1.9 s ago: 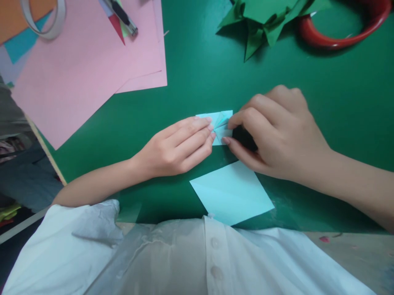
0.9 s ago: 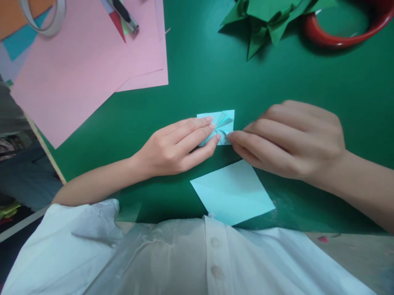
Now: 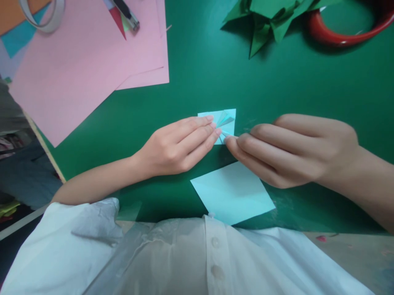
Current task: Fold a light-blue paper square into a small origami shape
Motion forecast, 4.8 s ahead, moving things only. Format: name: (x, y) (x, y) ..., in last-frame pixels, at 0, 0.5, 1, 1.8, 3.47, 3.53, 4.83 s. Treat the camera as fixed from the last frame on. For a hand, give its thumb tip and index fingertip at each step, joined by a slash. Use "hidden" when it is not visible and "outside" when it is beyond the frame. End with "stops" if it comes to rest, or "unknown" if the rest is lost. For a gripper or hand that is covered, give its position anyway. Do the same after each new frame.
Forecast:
left hand: (204, 145)/(226, 135) (206, 145)/(228, 136) (210, 142)/(221, 131) (206, 144)/(228, 136) (205, 143)/(224, 137) (205, 144)/(225, 138) (209, 146)/(224, 144)
right hand: (229, 145)/(249, 152) (231, 144)/(245, 149) (233, 140)/(249, 148) (235, 139)/(245, 146) unknown

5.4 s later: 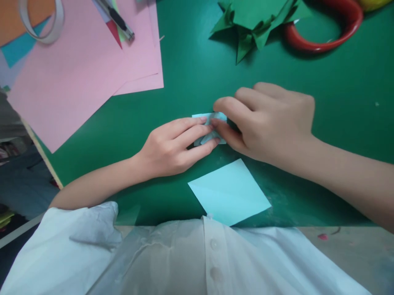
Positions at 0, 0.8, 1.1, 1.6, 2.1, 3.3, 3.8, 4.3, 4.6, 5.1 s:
small folded light-blue origami paper: (211, 129) (210, 128) (212, 128) (189, 119) (193, 136) (194, 137) (194, 138) (194, 136) stops
left hand: (205, 145)/(215, 141) (206, 147)/(216, 139) (203, 144)/(213, 130) (199, 119)/(201, 102) (196, 125)/(192, 119) (196, 133)/(195, 120) (193, 133)/(194, 123) (190, 132)/(192, 127) (190, 132)/(193, 125) (190, 132)/(190, 127)
right hand: (214, 114)/(221, 111) (216, 117)/(224, 105) (215, 119)/(221, 111) (199, 111)/(204, 113) (198, 124)/(202, 122) (198, 129)/(203, 122) (197, 129)/(204, 122) (198, 127)/(200, 124) (201, 125)/(199, 122) (202, 125)/(201, 122)

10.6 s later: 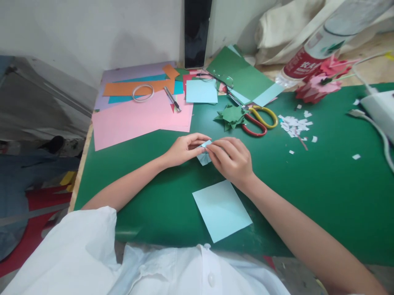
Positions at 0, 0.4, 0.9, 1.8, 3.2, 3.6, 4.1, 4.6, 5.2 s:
left hand: (209, 150)/(210, 141) (209, 152)/(210, 144) (211, 156)/(210, 148) (210, 155)/(206, 148) (208, 152)/(204, 153) (208, 148)/(204, 153) (204, 145)/(200, 151) (204, 147)/(205, 147) (204, 150)/(203, 152)

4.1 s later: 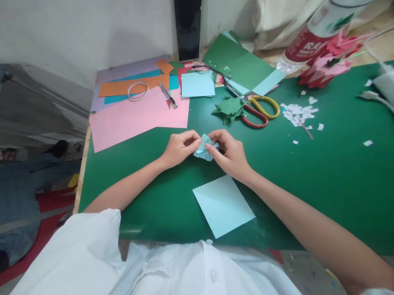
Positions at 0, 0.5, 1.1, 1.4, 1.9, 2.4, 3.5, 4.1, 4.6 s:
small folded light-blue origami paper: (206, 147) (208, 149) (210, 151) (209, 150) (207, 151) (206, 152) (208, 154) stops
left hand: (202, 140)/(198, 147) (202, 143)/(203, 142) (202, 146)/(202, 148) (200, 144)/(199, 147) (203, 141)/(200, 142) (203, 142)/(200, 142) (205, 142)/(200, 144) (204, 140)/(199, 142) (206, 149)/(200, 148)
right hand: (206, 144)/(208, 141) (206, 147)/(207, 143) (208, 150)/(208, 145) (207, 148)/(208, 145) (202, 149)/(207, 142) (200, 152)/(206, 149) (204, 153)/(211, 156) (206, 152)/(214, 156) (205, 151)/(215, 156)

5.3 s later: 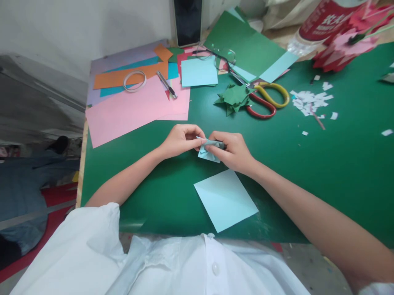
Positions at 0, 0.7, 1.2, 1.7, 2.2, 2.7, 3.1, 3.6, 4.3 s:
left hand: (210, 143)/(203, 141) (209, 138)/(199, 138) (207, 134)/(200, 138) (201, 126)/(204, 133) (206, 137)/(202, 139) (206, 136)/(199, 143) (205, 136)/(195, 143) (211, 150)/(203, 143) (206, 145)/(198, 151)
right hand: (206, 145)/(213, 150) (208, 144)/(214, 149) (209, 144)/(215, 149) (208, 144)/(215, 149) (210, 144)/(217, 151) (208, 145)/(216, 152) (207, 145)/(216, 152) (205, 147)/(213, 153) (191, 40)/(203, 34)

